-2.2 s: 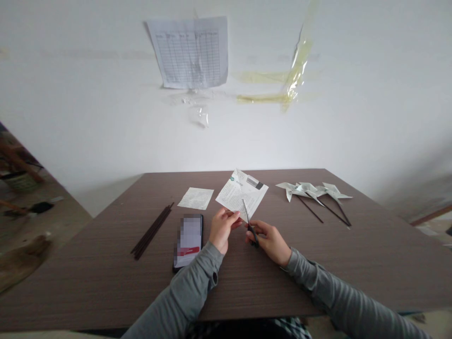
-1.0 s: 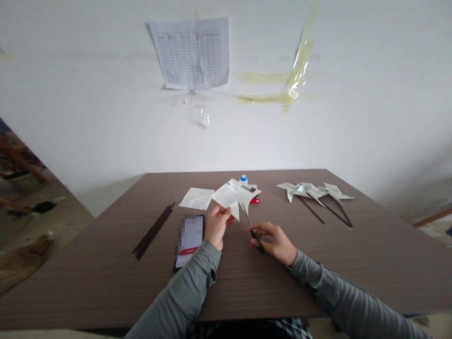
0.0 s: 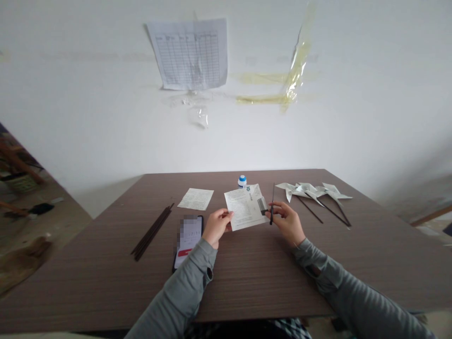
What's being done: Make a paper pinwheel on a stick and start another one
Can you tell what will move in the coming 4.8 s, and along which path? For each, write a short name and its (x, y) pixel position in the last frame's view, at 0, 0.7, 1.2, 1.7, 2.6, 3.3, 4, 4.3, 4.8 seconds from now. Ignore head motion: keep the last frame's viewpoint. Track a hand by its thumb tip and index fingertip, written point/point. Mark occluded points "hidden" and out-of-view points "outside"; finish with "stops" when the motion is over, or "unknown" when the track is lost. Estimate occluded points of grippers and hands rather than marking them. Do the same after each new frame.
creased printed paper square: (246, 207) (247, 201) (247, 199) (244, 201) (238, 197) (224, 191) stops
black-handled scissors: (272, 207) (267, 211) (265, 211) (266, 210) (263, 215) (253, 228) (250, 231) stops
left hand: (243, 211)/(233, 216) (240, 210)/(231, 212) (246, 213)/(239, 215) (247, 215)/(239, 216) (245, 215)/(235, 214) (232, 207)/(225, 209) stops
right hand: (261, 209)/(267, 205) (255, 212)/(262, 209) (254, 213)/(260, 210) (255, 212)/(261, 209) (255, 216)/(257, 211) (247, 233)/(244, 228) (245, 240)/(242, 235) stops

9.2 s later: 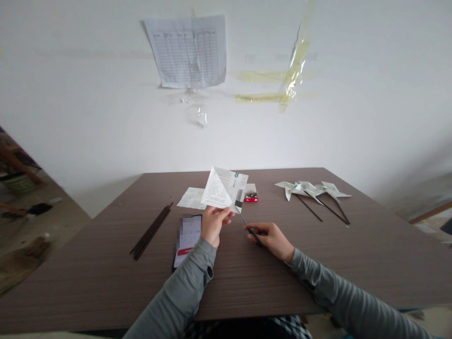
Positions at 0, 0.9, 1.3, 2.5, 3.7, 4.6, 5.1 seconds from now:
left hand: (235, 206)/(226, 207) (236, 208)/(229, 208) (236, 208)/(228, 208) (238, 210)/(231, 210) (241, 212)/(233, 211) (241, 212)/(234, 212) (237, 206)/(233, 208)

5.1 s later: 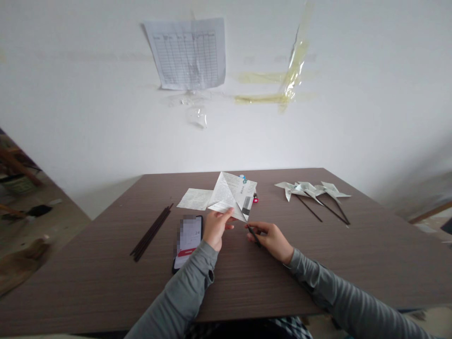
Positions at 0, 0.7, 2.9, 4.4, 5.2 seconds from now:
creased printed paper square: (232, 195) (234, 195) (241, 208) (244, 204) (248, 202)
black-handled scissors: (249, 228) (248, 227) (273, 203) (262, 213) (268, 209)
left hand: (238, 207)/(233, 209) (239, 208)/(234, 211) (240, 218)/(235, 217) (236, 212)/(230, 215) (246, 215)/(237, 216)
right hand: (243, 236)/(242, 232) (242, 236)/(242, 231) (264, 205)/(266, 200) (253, 217)/(258, 211) (256, 211)/(263, 206)

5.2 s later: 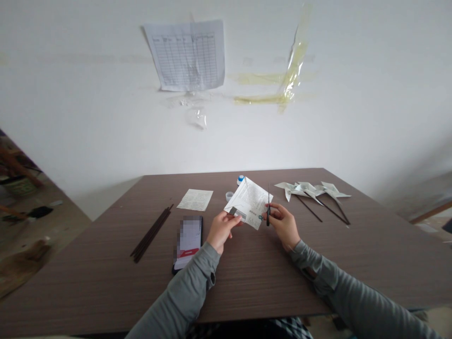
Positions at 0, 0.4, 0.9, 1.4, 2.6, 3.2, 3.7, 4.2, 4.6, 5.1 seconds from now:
creased printed paper square: (249, 202) (247, 203) (246, 204) (240, 200) (222, 189) stops
black-handled scissors: (268, 209) (268, 209) (268, 209) (269, 210) (254, 228) (251, 230) stops
left hand: (246, 215)/(238, 216) (243, 216)/(235, 218) (246, 220)/(241, 218) (244, 217)/(236, 216) (228, 205)/(220, 208) (229, 205)/(221, 207) stops
right hand: (257, 212)/(264, 207) (256, 211)/(264, 207) (256, 211)/(264, 206) (258, 210)/(263, 206) (247, 234)/(247, 231) (246, 238)/(245, 235) stops

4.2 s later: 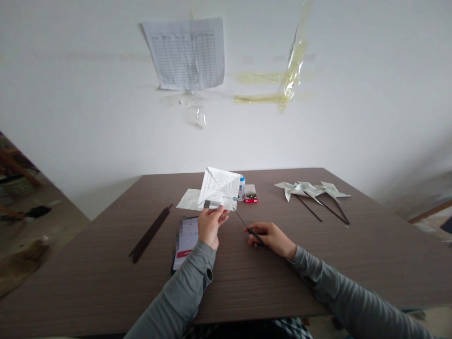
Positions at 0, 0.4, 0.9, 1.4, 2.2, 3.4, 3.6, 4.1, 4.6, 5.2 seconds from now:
creased printed paper square: (220, 189) (220, 189) (219, 189) (223, 190) (224, 190) (226, 191) stops

